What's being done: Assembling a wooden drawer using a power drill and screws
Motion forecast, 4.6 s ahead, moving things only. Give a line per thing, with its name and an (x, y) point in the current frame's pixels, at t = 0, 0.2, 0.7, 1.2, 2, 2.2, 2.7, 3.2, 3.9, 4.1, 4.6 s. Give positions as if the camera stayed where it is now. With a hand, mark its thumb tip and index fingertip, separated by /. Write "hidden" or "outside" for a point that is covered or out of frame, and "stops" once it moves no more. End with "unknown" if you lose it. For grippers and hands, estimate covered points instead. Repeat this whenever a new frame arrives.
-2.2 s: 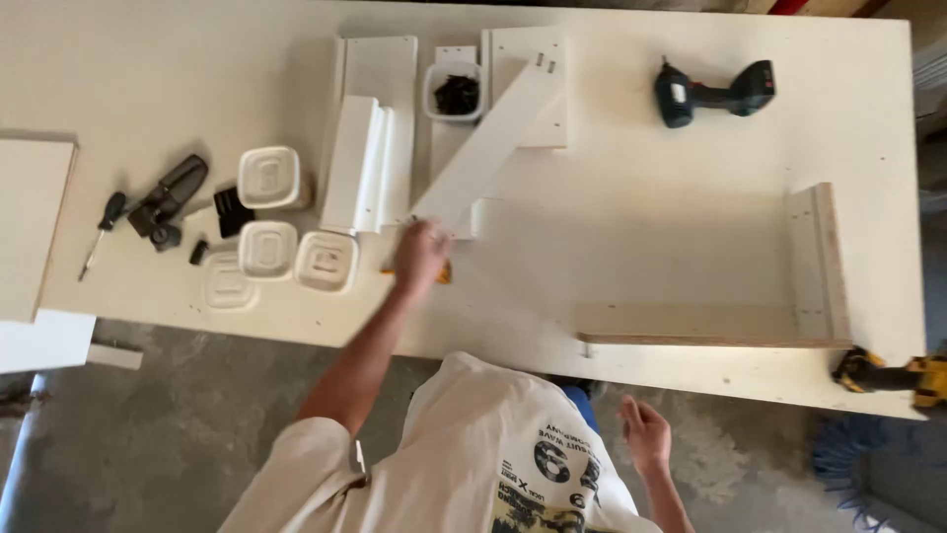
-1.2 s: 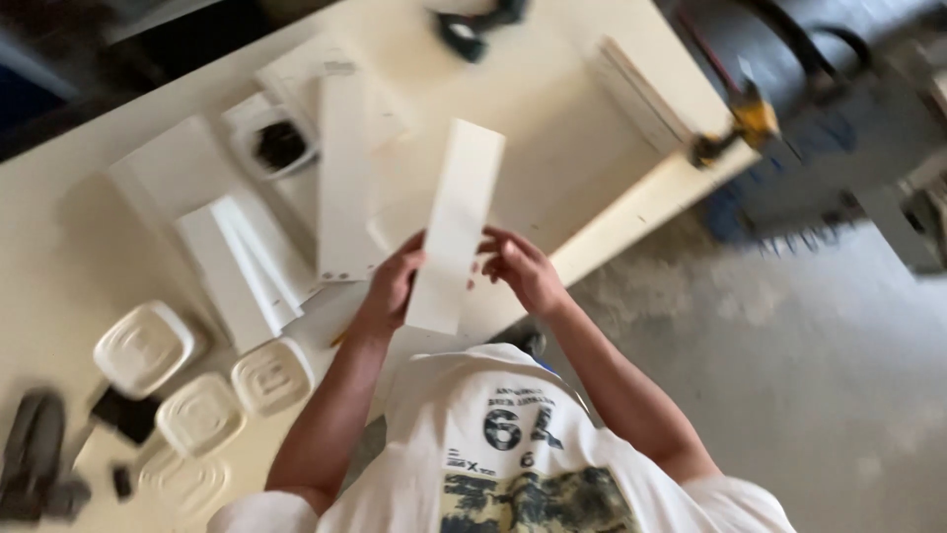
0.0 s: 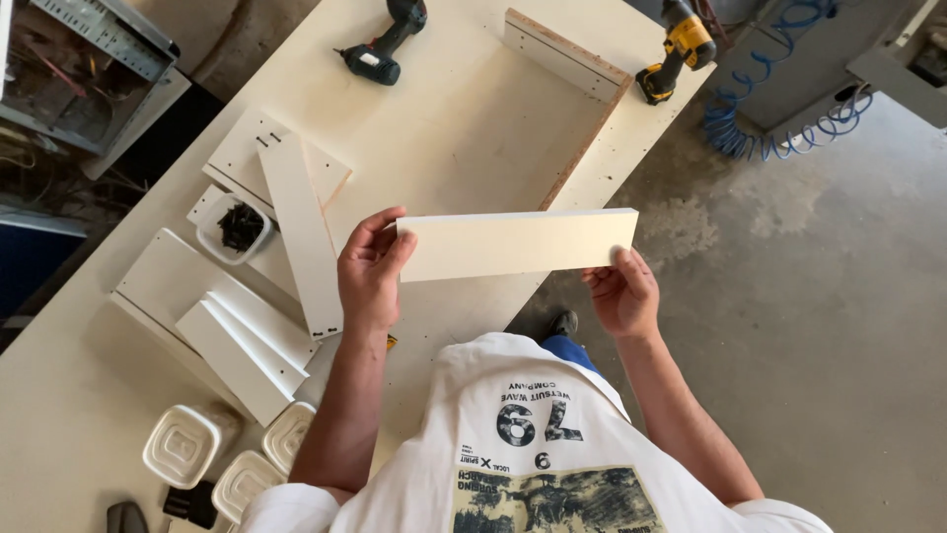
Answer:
short white chipboard panel: (515, 244) (513, 240) (481, 236) (457, 242) (464, 255) (450, 259) (404, 264) (431, 210) (476, 189) (483, 174) (488, 160)
partly assembled white drawer frame: (582, 152) (582, 152) (582, 152) (582, 152) (582, 152) (582, 152) (582, 152) (587, 137) (599, 112) stops
left hand: (411, 238)/(398, 216) (400, 232)/(394, 211) (413, 234)/(389, 183) (387, 219)/(373, 203) (403, 242)/(387, 221) (407, 257)/(383, 210) (445, 271)/(435, 271) (466, 225)/(457, 227) (498, 208)/(497, 211) (518, 224)/(545, 185) (535, 209)/(563, 191)
right hand: (621, 257)/(609, 251) (627, 257)/(609, 253) (589, 257)/(568, 246) (564, 282)/(550, 282) (543, 306)/(546, 290) (533, 305)/(537, 292) (533, 203)/(574, 195) (550, 172)/(583, 146) (559, 179)/(566, 169) (559, 183)/(568, 171) (567, 202)/(562, 191)

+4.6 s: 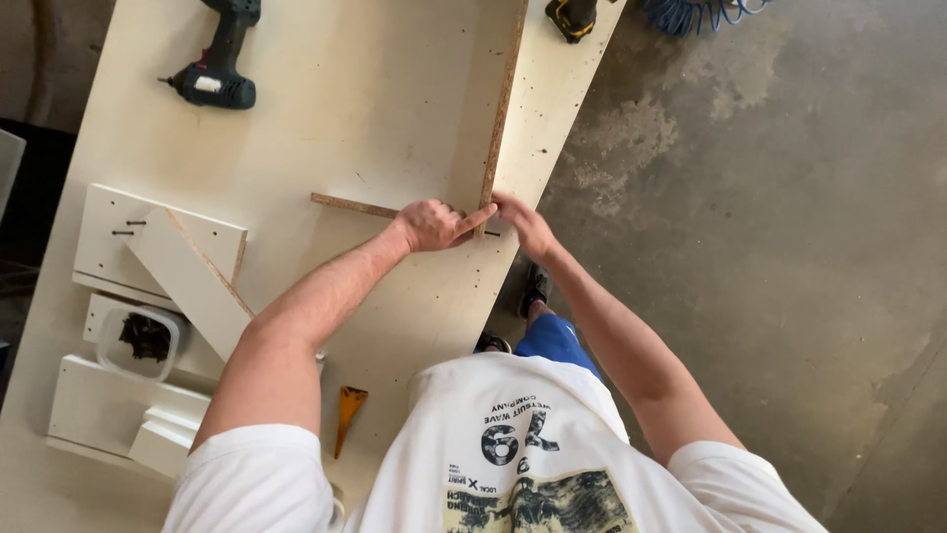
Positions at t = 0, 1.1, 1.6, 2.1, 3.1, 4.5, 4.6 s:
partly assembled white drawer frame: (503, 96) (498, 91) (486, 153) stops
yellow and black power drill: (573, 16) (573, 16) (573, 16) (587, 108) (608, 251) (602, 236) (599, 237)
right hand: (503, 210)/(495, 192) (474, 244)/(489, 198) (580, 101)/(600, 69) unknown

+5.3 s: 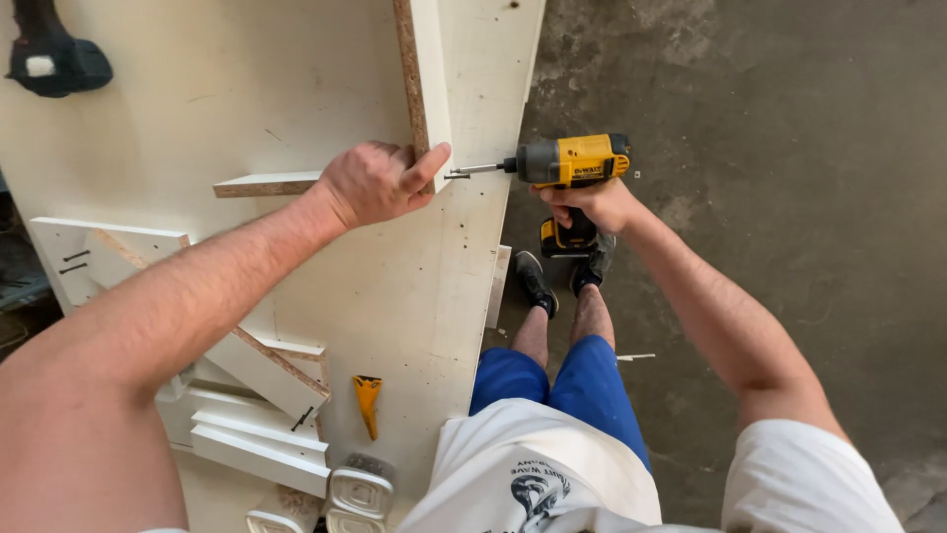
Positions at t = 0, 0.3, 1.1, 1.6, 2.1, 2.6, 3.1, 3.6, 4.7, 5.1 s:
yellow and black power drill: (577, 172) (576, 176) (578, 175) (581, 171) (570, 204) (587, 209) (601, 210) (600, 211) (590, 177) (584, 174)
left hand: (424, 181)/(451, 147) (437, 189)/(427, 133) (448, 187)/(417, 181) (451, 184)/(418, 179) (445, 186)/(404, 161) (437, 187)/(399, 181) (439, 189)/(398, 191) (435, 192)/(401, 190) (437, 193)/(412, 184) (435, 190)/(412, 187)
right hand: (538, 196)/(563, 212) (543, 198)/(558, 208) (542, 198)/(563, 214) (542, 195)/(568, 212) (535, 217)/(554, 227) (548, 223)/(562, 236) (559, 222)/(577, 245) (559, 222)/(578, 246) (553, 201)/(577, 219) (547, 198)/(569, 215)

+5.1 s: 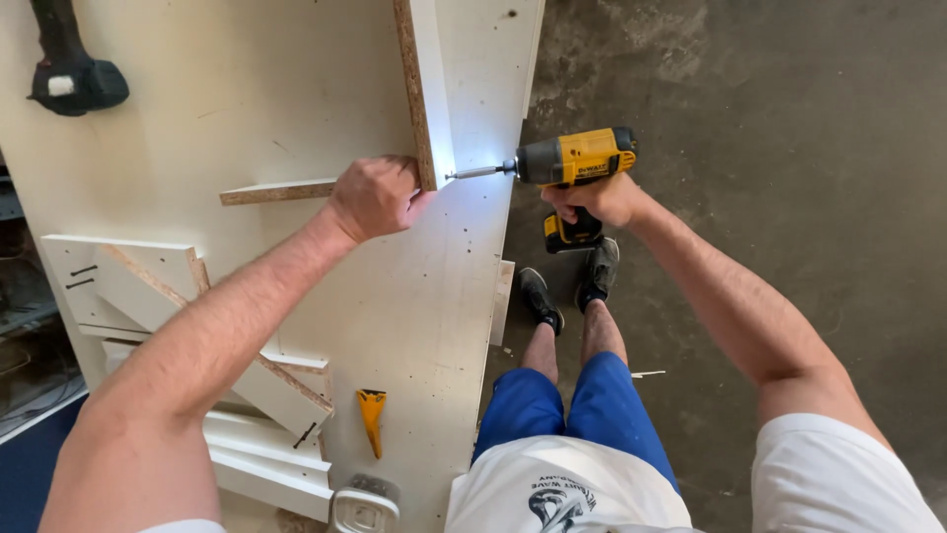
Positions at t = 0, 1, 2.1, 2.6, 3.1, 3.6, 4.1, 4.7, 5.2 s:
short white chipboard panel: (320, 188) (312, 186) (307, 187) (308, 186) (308, 186) (308, 186) (308, 186) (376, 159) (4, 110)
partly assembled white drawer frame: (420, 52) (420, 52) outside outside outside outside outside outside outside
yellow and black power drill: (579, 167) (555, 319) (708, 278) (456, 207) (77, 309) (115, 206) (93, 200) (77, 202) (77, 202)
left hand: (432, 190)/(409, 189) (434, 191)/(397, 184) (431, 161)/(407, 138) (360, 247)/(378, 180) (2, 310)/(19, 295) (54, 195)/(84, 204) (20, 189)/(69, 201) (245, 197)/(284, 179) (70, 242)/(118, 167)
right hand: (543, 194)/(565, 210) (547, 325)/(553, 301) (671, 296)/(684, 296) (462, 274)/(404, 217) outside outside outside outside outside

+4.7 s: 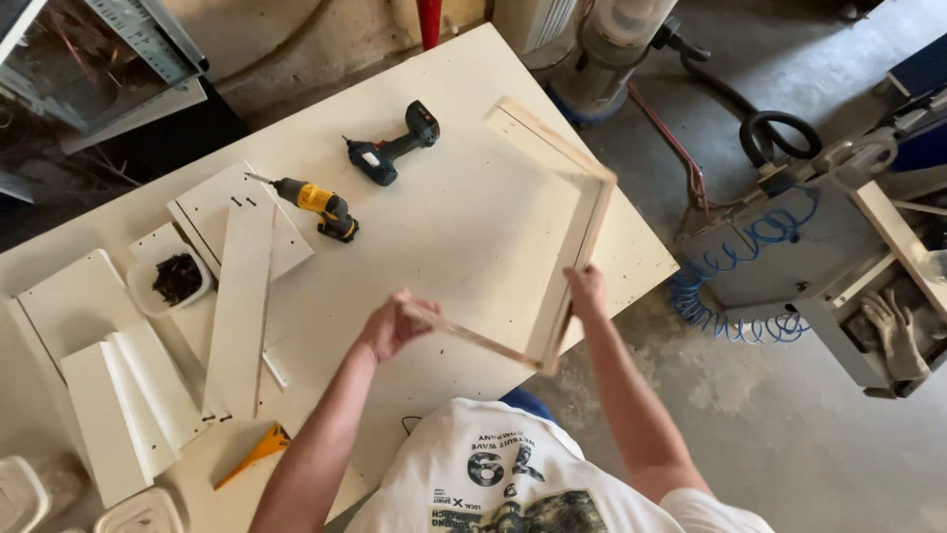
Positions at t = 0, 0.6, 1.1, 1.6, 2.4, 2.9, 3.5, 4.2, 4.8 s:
short white chipboard panel: (471, 338) (438, 232) (437, 335) (419, 323) stops
partly assembled white drawer frame: (579, 271) (595, 164) (479, 213) (468, 212) (469, 217) (457, 220) stops
long white panel with protruding screws: (240, 308) (240, 308) (240, 308) (240, 308) (240, 308) (240, 308) (240, 308) (242, 300) (260, 298)
left hand: (411, 294)/(429, 303) (372, 257)/(414, 255) (458, 344)/(427, 330) (442, 328)/(422, 324) (427, 328)/(410, 331) (368, 374)/(361, 368) (231, 432)/(234, 445) (232, 423)/(218, 413) (248, 408)/(243, 406)
right hand: (564, 272)/(571, 274) (590, 183)/(583, 158) (478, 218)/(464, 209) (465, 218)/(455, 214) (470, 320)/(479, 322) (481, 355)/(490, 354) (435, 344)/(434, 347) (370, 419)/(382, 414) (367, 420)/(378, 415)

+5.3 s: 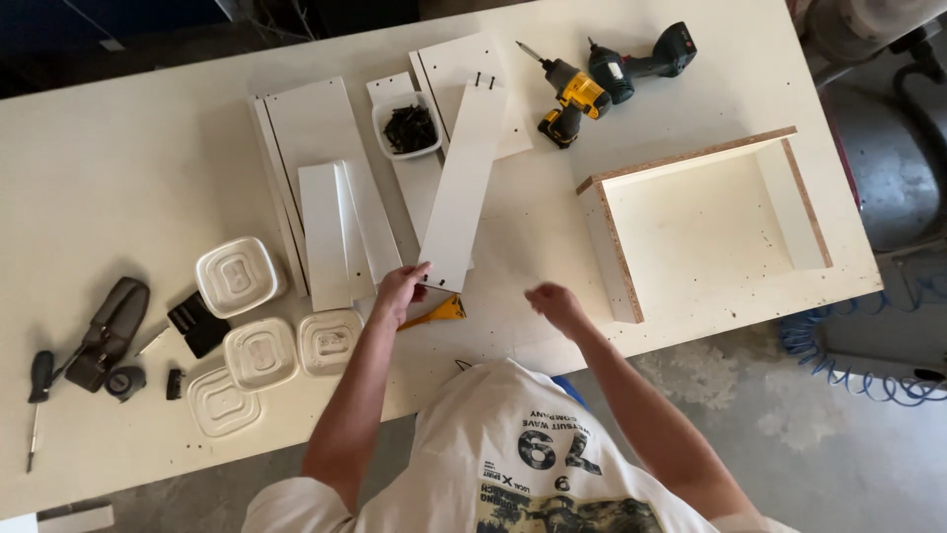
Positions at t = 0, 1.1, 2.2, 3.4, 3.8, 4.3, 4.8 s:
short white chipboard panel: (611, 252) (611, 252) (610, 260) (614, 255) (619, 253) (621, 261) (628, 217)
long white panel with protruding screws: (463, 184) (666, 280) (728, 295) (725, 290) (727, 294) (758, 289) (809, 281)
left hand: (430, 264)/(423, 271) (551, 253)/(546, 247) (622, 311)/(629, 309) (631, 327)/(677, 339) (641, 332)/(686, 344) (654, 337)/(683, 344) (668, 306)/(668, 299)
right hand: (527, 293)/(529, 301) (744, 324)/(755, 299) (747, 301)/(753, 292) (623, 323)/(660, 323) (625, 326)/(650, 326) (649, 345)/(672, 333) (601, 157)/(631, 113)

